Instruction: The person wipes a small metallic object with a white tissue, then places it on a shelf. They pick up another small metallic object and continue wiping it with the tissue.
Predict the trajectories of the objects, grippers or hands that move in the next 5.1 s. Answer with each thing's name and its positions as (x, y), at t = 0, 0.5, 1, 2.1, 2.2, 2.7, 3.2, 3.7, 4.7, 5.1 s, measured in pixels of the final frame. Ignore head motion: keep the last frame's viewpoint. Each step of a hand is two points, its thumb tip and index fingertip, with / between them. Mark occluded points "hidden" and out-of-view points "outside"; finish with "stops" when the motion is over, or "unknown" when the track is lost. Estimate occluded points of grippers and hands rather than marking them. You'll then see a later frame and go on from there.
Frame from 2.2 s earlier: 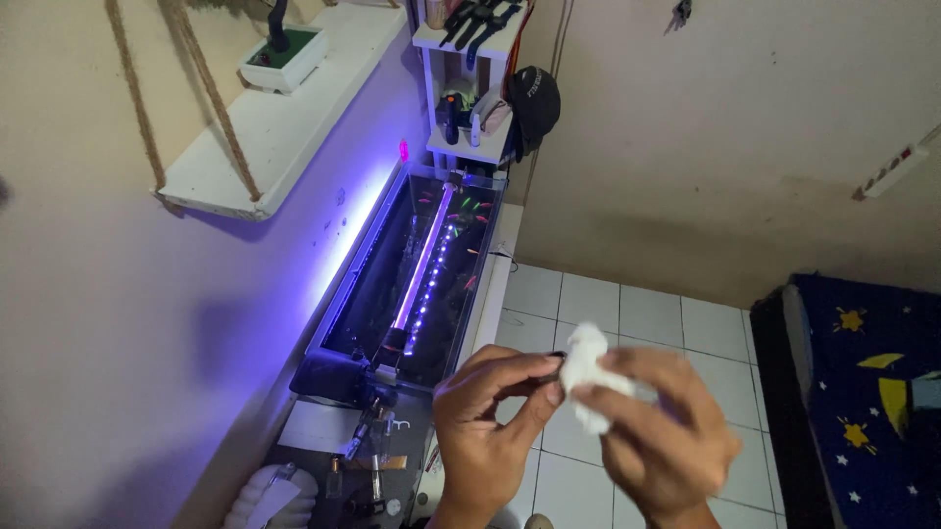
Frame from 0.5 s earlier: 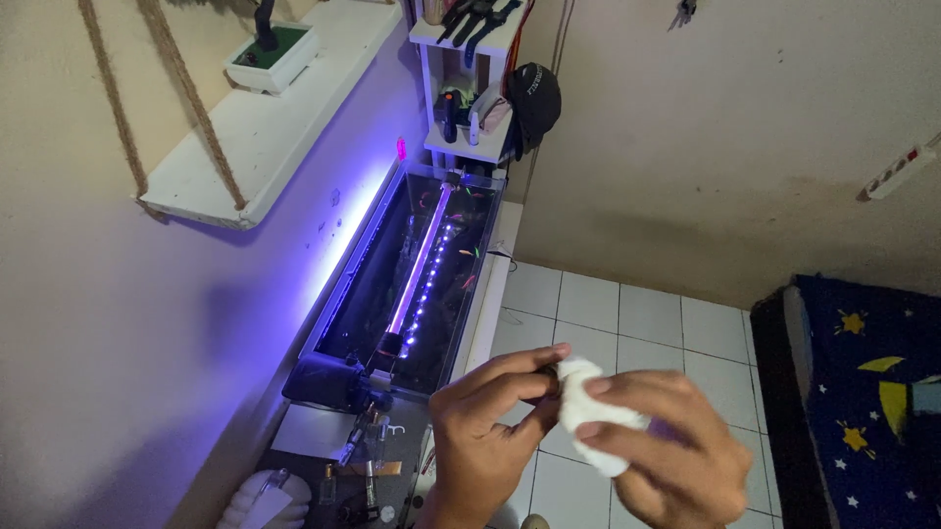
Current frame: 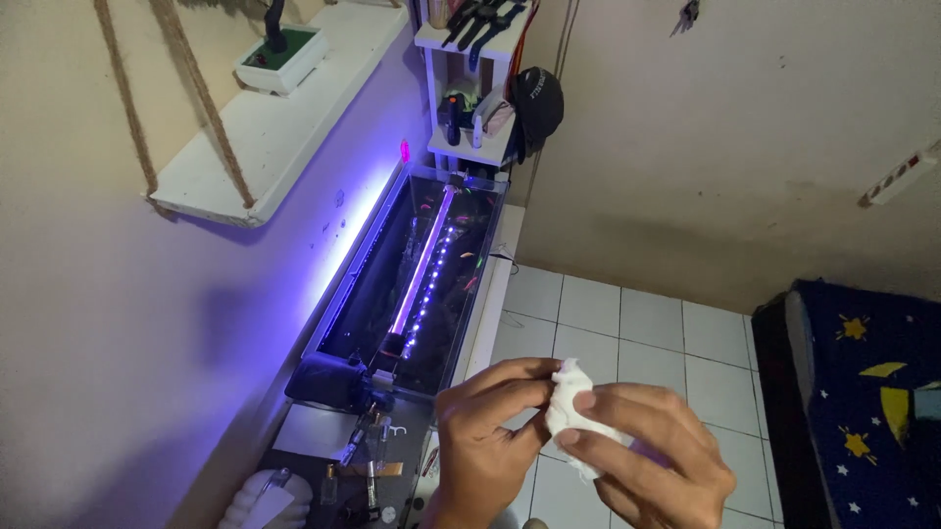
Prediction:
silver ring with white stone: (552, 381) (548, 385) (562, 381) (568, 380) (575, 384) (572, 381) (541, 381) (531, 407) (487, 433) (482, 434)
white tissue: (578, 416) (620, 381) (609, 412) (582, 424) (592, 418) (583, 419) (626, 397) (561, 400) (516, 453) (537, 453)
left hand: (572, 396)/(565, 389) (572, 407)/(557, 405) (567, 395)/(568, 404) (565, 395)/(568, 396) (578, 402)/(577, 397) (579, 405)/(573, 392) (561, 405)/(538, 399) (549, 421)/(530, 390) (489, 459)/(486, 408) (479, 461)/(479, 410)
right hand: (585, 439)/(567, 434) (620, 387)/(620, 384) (605, 423)/(607, 409) (577, 438)/(575, 410) (583, 421)/(586, 401) (575, 428)/(578, 400) (634, 401)/(657, 380) (543, 474)/(565, 352) (509, 474)/(520, 443) (525, 467)/(538, 435)

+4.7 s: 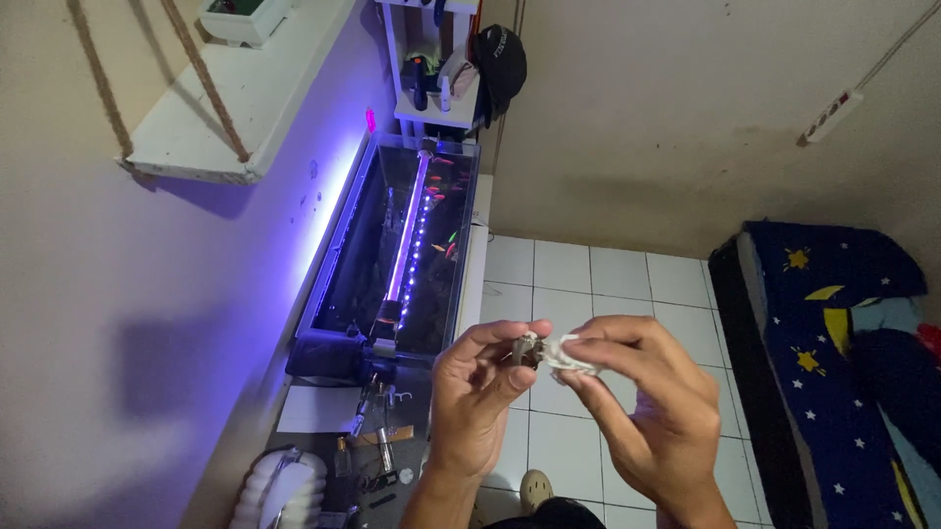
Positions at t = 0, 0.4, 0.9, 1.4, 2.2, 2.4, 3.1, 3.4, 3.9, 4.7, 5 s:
silver ring with white stone: (528, 351) (525, 351) (529, 356) (519, 352) (558, 357) (568, 364) (554, 359) (550, 364) (552, 361) (553, 344) (556, 355)
white tissue: (568, 356) (586, 353) (590, 358) (566, 371) (595, 342) (583, 346) (598, 340) (623, 345) (605, 361) (648, 347) (611, 354)
left hand: (535, 373)/(522, 330) (527, 374)/(517, 331) (532, 376)/(525, 332) (521, 374)/(515, 330) (571, 374)/(547, 340) (587, 379)/(564, 348) (566, 376)/(549, 344) (577, 376)/(556, 339) (568, 370)/(543, 329) (555, 361)/(551, 326) (555, 368)/(564, 330)
right hand: (561, 377)/(572, 345) (575, 369)/(585, 337) (587, 370)/(593, 343) (569, 384)/(560, 354) (604, 356)/(604, 325) (585, 357)/(577, 327) (609, 344)/(584, 320) (614, 361)/(623, 327) (594, 370)/(597, 347) (631, 356)/(643, 327) (597, 369)/(602, 330)

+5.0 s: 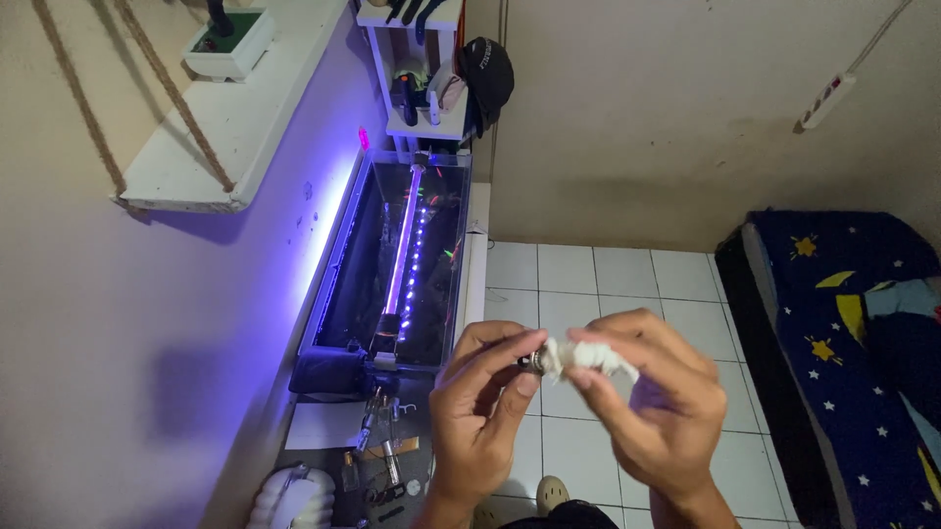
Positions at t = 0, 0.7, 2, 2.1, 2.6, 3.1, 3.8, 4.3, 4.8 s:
silver ring with white stone: (532, 361) (531, 355) (538, 356) (537, 355) (540, 359) (546, 361) (562, 347) (584, 325) (597, 317)
white tissue: (585, 359) (608, 355) (584, 344) (601, 347) (605, 361) (609, 354) (624, 324) (646, 297) (662, 299)
left hand: (531, 375)/(540, 336) (517, 365)/(527, 340) (519, 350)/(541, 348) (519, 350)/(542, 349) (524, 357)/(536, 349) (529, 365)/(539, 349) (553, 360)/(553, 343) (577, 338)/(574, 320) (582, 320)/(580, 304)
right hand: (572, 373)/(575, 335) (588, 364)/(597, 328) (573, 357)/(576, 326) (583, 361)/(590, 329) (590, 374)/(592, 337) (587, 366)/(598, 333) (600, 331)/(609, 306) (623, 305)/(631, 279) (639, 309)/(638, 278)

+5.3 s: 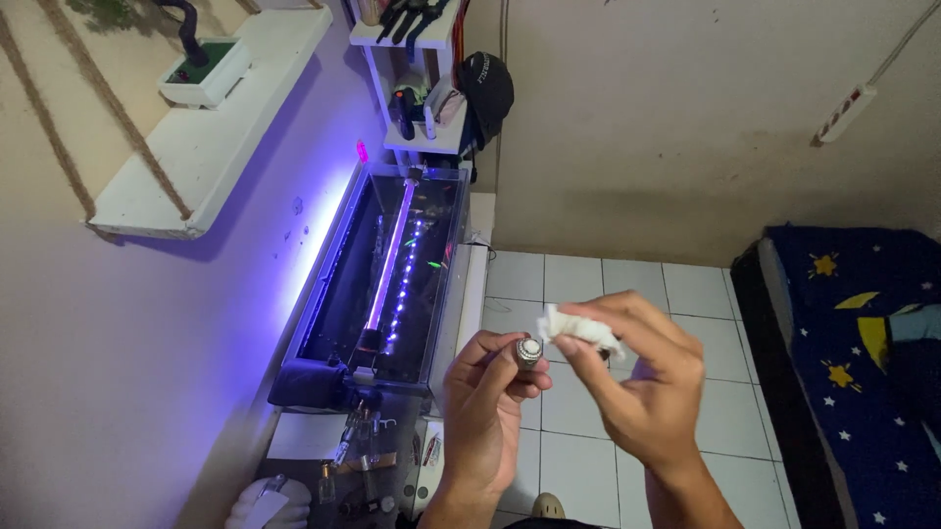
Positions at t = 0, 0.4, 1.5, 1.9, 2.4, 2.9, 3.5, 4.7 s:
silver ring with white stone: (528, 351) (524, 354) (510, 329) (504, 324) (521, 329) (548, 335) (588, 320) (579, 350)
white tissue: (578, 329) (569, 348) (580, 321) (584, 325) (581, 339) (586, 331) (628, 316) (611, 338)
left hand: (517, 345)/(527, 346) (521, 347)/(524, 351) (496, 330)/(499, 326) (489, 337)/(488, 325) (513, 347)/(517, 309) (539, 349)/(546, 319) (587, 338)/(593, 299) (585, 363)/(573, 334)
right hand: (558, 337)/(559, 312) (550, 353)/(546, 324) (590, 328)/(556, 311) (573, 336)/(562, 313) (563, 348)/(580, 335) (573, 333)/(569, 312) (626, 314)/(623, 302) (628, 337)/(611, 327)

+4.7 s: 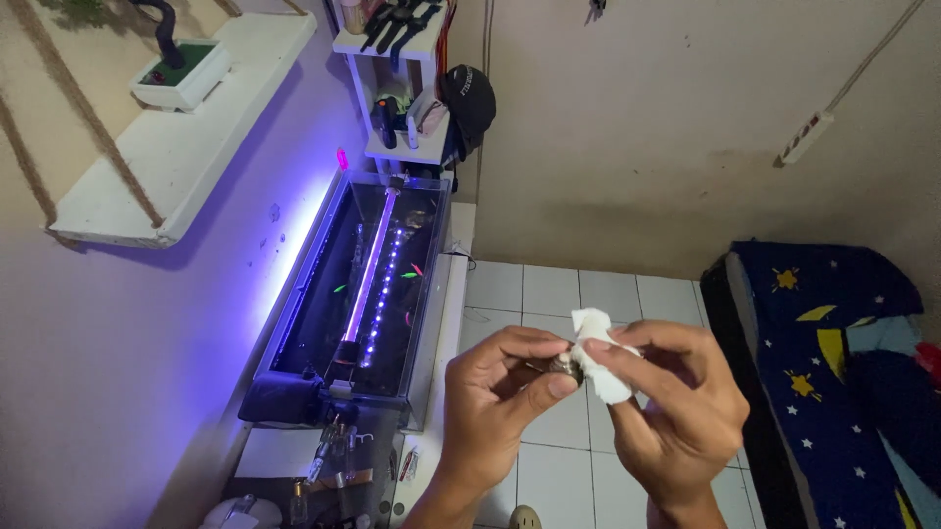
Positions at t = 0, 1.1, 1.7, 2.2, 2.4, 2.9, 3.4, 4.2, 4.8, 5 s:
silver ring with white stone: (568, 366) (554, 354) (553, 356) (547, 355) (546, 354) (539, 349) (542, 357) (541, 352) (532, 357) (527, 359)
white tissue: (600, 354) (592, 356) (589, 363) (582, 356) (581, 359) (590, 356) (581, 362) (568, 373) (606, 361) (602, 365)
left hand: (573, 379)/(561, 350) (542, 346)/(555, 336) (541, 349)/(551, 339) (535, 351)/(543, 336) (534, 352)/(538, 336) (519, 349)/(530, 336) (527, 351)/(538, 342) (523, 351)/(533, 342) (519, 354)/(528, 313) (511, 352)/(536, 339)
right hand: (615, 353)/(600, 343) (600, 360)/(586, 367) (592, 373)/(578, 379) (598, 370)/(576, 367) (592, 368)/(576, 365) (587, 356)/(584, 358) (602, 380)/(571, 372) (580, 391)/(557, 388) (612, 373)/(610, 344) (610, 374)/(599, 344)

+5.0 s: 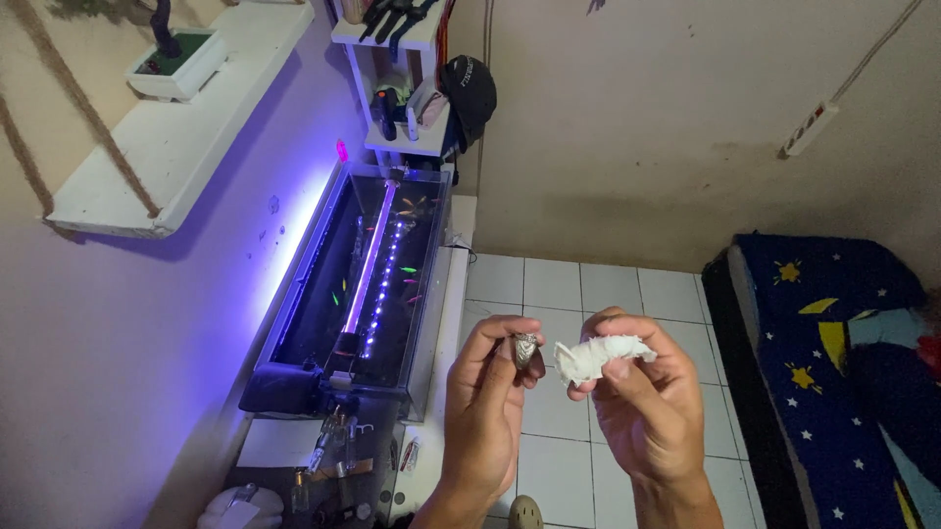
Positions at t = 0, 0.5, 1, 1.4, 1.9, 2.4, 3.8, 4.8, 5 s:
silver ring with white stone: (525, 350) (523, 349) (544, 346) (527, 353) (548, 342) (541, 344) (531, 333) stops
white tissue: (600, 356) (592, 343) (579, 351) (598, 374) (587, 347) (572, 337) (557, 332) (552, 328) (560, 323)
left hand: (509, 343)/(534, 330) (509, 343)/(532, 330) (541, 351)/(539, 333) (534, 344)/(519, 320) (545, 356)/(542, 326) (530, 347)/(535, 332) (523, 350)/(524, 332) stops
right hand: (608, 365)/(597, 335) (601, 352)/(595, 330) (566, 350)/(570, 333) (582, 378)/(598, 353) (577, 352)/(585, 335) (562, 365)/(571, 356) (547, 357)/(571, 356) (546, 354)/(568, 349) (551, 343)/(576, 344)

